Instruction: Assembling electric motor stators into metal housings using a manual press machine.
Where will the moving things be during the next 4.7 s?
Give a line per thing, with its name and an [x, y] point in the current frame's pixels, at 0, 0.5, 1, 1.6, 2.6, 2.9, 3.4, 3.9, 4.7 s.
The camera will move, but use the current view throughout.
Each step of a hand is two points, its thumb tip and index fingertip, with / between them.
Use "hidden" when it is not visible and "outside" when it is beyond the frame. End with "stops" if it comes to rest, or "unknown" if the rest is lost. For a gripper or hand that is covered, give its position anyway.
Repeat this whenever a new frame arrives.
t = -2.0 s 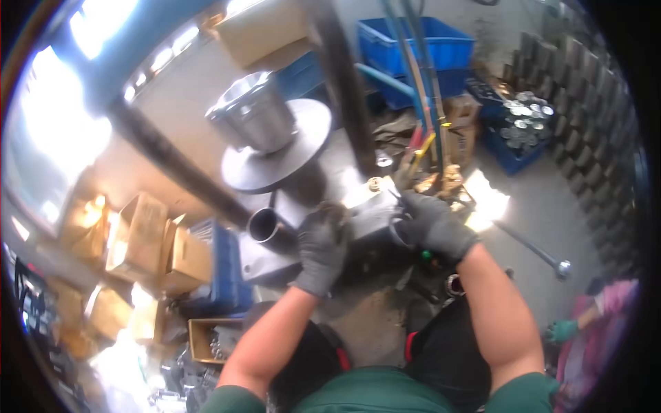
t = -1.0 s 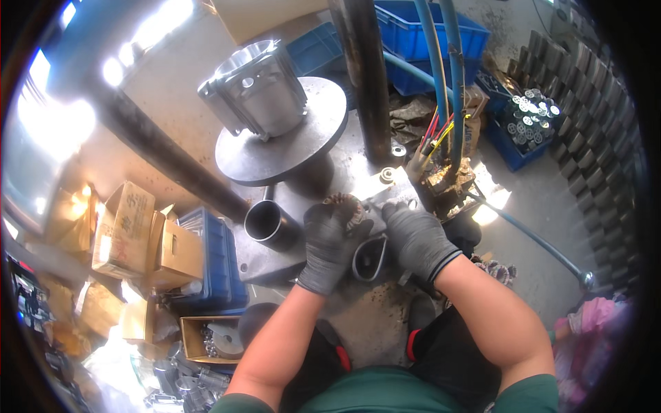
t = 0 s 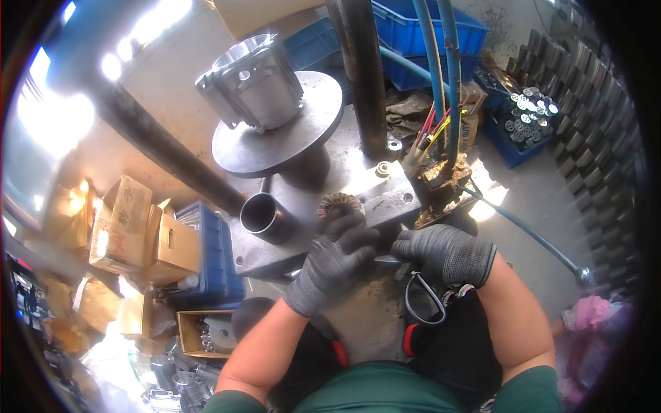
loop-handled scissors: [418, 281] [399, 251] [418, 278] [413, 263] [388, 262] [375, 260] [379, 252] stops
left hand: [374, 265]/[368, 253] [362, 246]/[351, 210] [364, 228]/[351, 210] [359, 245]/[351, 211] [363, 232]/[354, 201] [354, 235]/[348, 200] [362, 222]/[354, 200] [357, 225]/[349, 198] [364, 224]/[355, 203]
right hand: [419, 266]/[396, 255] [410, 233]/[394, 220] [432, 268]/[411, 254] [421, 253]/[410, 241] [408, 248]/[398, 235] [391, 251]/[384, 231] [400, 238]/[392, 228] stops

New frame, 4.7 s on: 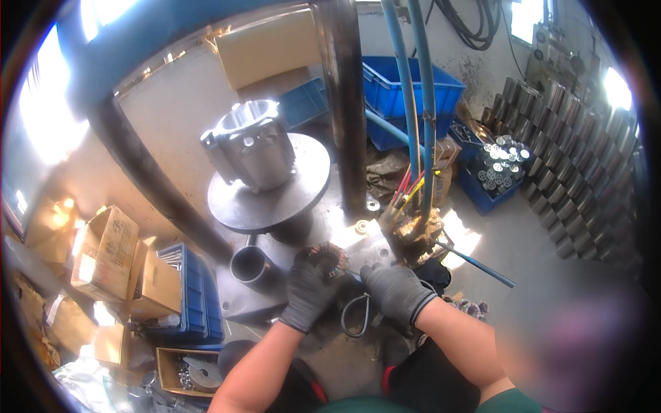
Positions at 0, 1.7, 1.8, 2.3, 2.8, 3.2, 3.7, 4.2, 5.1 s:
copper-wound motor stator: [327, 261] hidden hidden hidden [309, 248] [314, 253] [301, 249] [305, 249] [309, 250]
loop-handled scissors: [360, 300] [326, 268] [365, 264] [362, 301] [366, 287] [370, 275] [357, 281] [357, 285] [357, 279]
left hand: [344, 275]/[337, 255] [303, 267]/[301, 246] [359, 265]/[360, 246] [342, 274]/[337, 255] [339, 292]/[335, 292] [336, 277]/[336, 267] [312, 251]/[305, 238] [307, 256]/[309, 240] [316, 250]/[314, 238]
right hand: [378, 289]/[371, 278] [336, 248]/[332, 241] [379, 249]/[378, 241] [371, 296]/[365, 281] [374, 320]/[371, 306] [379, 297]/[376, 281] [377, 282]/[377, 272] [374, 297]/[378, 279] [375, 280]/[375, 271]

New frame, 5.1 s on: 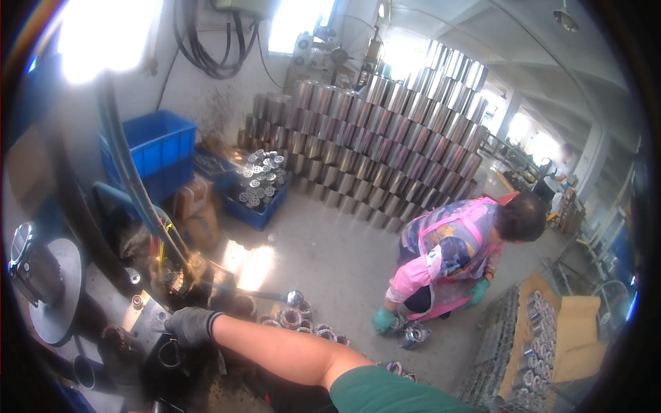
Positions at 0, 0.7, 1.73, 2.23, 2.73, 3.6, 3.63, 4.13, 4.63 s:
copper-wound motor stator: [116, 341] [129, 347] [137, 337] [137, 339] [131, 335] [136, 342] stops
loop-handled scissors: [168, 347] [186, 353] [170, 363] [175, 350] [173, 372] [176, 352] [178, 356] [171, 363] [166, 350]
left hand: [121, 339]/[113, 329] [143, 345]/[125, 331] [148, 346]/[130, 330] [144, 347]/[132, 335] [144, 351]/[125, 331] [148, 349]/[132, 339] [149, 348]/[132, 338] [150, 346]/[133, 336] [143, 348]/[130, 342]
right hand: [181, 341]/[179, 333] [188, 342]/[178, 336] [182, 353]/[165, 338] [179, 338]/[176, 326] [176, 354]/[163, 345] [179, 334]/[171, 324] [181, 337]/[172, 328] [181, 348]/[167, 339] [173, 336]/[166, 325]

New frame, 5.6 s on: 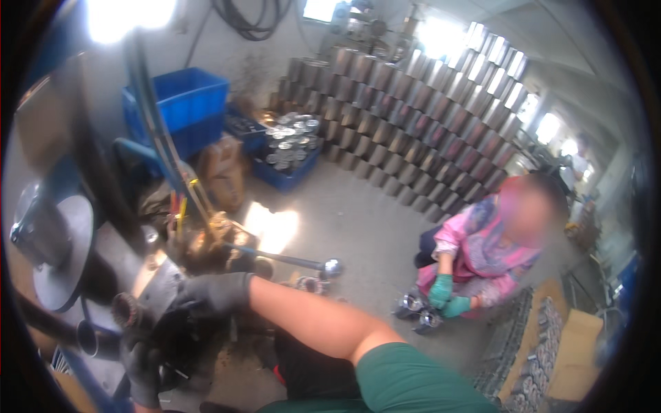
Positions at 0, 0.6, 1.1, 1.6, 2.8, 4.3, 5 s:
copper-wound motor stator: [129, 312] [130, 304] [130, 304] [145, 305] hidden [123, 310] [144, 268]
loop-handled scissors: [176, 315] [164, 254] hidden hidden hidden [170, 278] [170, 278]
left hand: [159, 350]/[152, 347] [207, 350]/[203, 339] [211, 362]/[204, 355] [140, 350]/[118, 338] unknown
right hand: [197, 319]/[177, 312] [170, 269]/[154, 252] [159, 269]/[146, 254] [145, 319]/[122, 292] [194, 245]/[180, 236] [135, 333]/[128, 310] [127, 287]/[126, 276]

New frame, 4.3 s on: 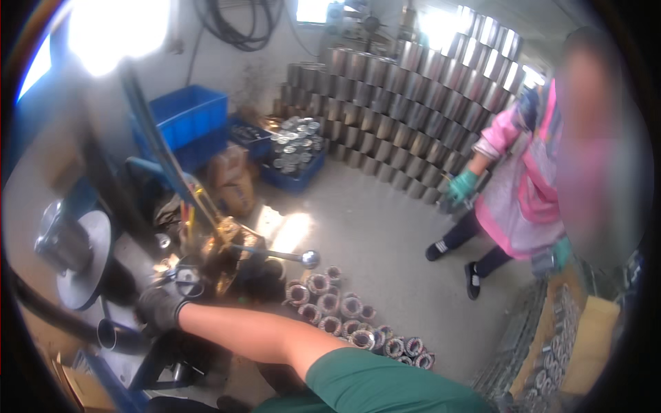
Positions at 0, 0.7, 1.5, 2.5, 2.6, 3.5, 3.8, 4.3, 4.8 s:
copper-wound motor stator: [148, 308] [167, 268] [206, 248] [123, 295] [110, 299] [157, 276] [159, 277] [165, 282] [168, 280]
aluminium motor housing: hidden hidden [176, 296] [127, 334] [119, 343] [190, 284] [189, 285] [187, 286] [186, 290]
left hand: [132, 325]/[123, 330] [118, 396]/[116, 368] [167, 325]/[139, 307] [144, 330]/[132, 314] [137, 337]/[133, 325] [184, 310]/[145, 297] [163, 310]/[154, 285] [180, 316]/[144, 291] [182, 315]/[141, 298]
right hand: [158, 327]/[152, 306] [152, 283]/[152, 274] [191, 246]/[193, 219] [125, 299]/[126, 282] [113, 314]/[111, 291] [139, 305]/[130, 275] [142, 303]/[133, 277] [152, 306]/[140, 276] [161, 302]/[137, 272]

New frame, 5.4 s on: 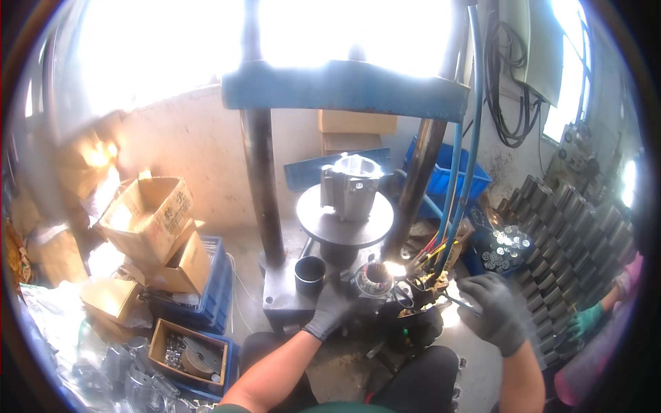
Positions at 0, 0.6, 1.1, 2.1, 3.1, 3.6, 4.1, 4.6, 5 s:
copper-wound motor stator: [376, 275] [370, 286] [300, 294] [356, 160] [357, 160] [357, 160] [357, 160] hidden hidden
aluminium motor housing: [351, 187] [351, 187] [351, 187] [369, 292] [360, 277] stops
aluminium motor housing: [371, 284] [363, 297] [306, 297] [350, 191] stops
dark steel pressing sleeve: [310, 275] [310, 275] [310, 275] [310, 275] [305, 274] [320, 179] [353, 138] [346, 144] [349, 145]
press lever with ball knob: [466, 305] [476, 310] [499, 315] [499, 315] [485, 297] [488, 273] [482, 307] stops
left hand: [366, 302]/[349, 271] [369, 315]/[338, 281] [306, 325]/[265, 287] [357, 183]/[326, 167] [301, 268]/[298, 262] [316, 192]/[290, 159] [354, 131]/[349, 124] [354, 161]/[341, 136] [354, 166]/[331, 142]
right hand: [461, 311]/[464, 289] [489, 326]/[497, 316] [376, 206]/[383, 170] [377, 294]/[376, 275] [505, 293]/[509, 287] [495, 226]/[498, 225] [483, 318]/[487, 311] [469, 332]/[473, 324] [470, 334]/[471, 327]

